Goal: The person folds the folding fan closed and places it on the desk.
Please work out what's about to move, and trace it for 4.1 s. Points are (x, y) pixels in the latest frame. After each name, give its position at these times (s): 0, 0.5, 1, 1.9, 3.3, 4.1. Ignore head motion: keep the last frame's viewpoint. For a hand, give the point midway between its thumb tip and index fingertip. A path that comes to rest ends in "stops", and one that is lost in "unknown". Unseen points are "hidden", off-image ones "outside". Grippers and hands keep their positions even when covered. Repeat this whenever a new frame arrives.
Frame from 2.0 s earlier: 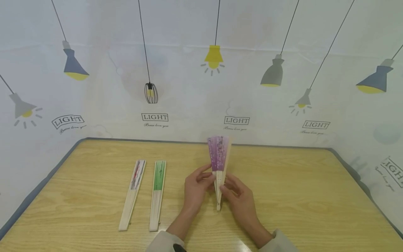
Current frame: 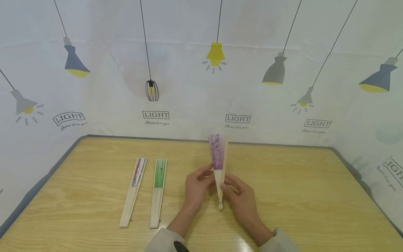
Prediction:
purple folding fan: (219, 168) (220, 168) (220, 168) (217, 169) (214, 174) (211, 183)
left hand: (215, 166) (214, 166) (216, 166) (216, 166) (211, 169) (209, 180)
right hand: (221, 177) (221, 176) (221, 176) (219, 177) (218, 179) (215, 185)

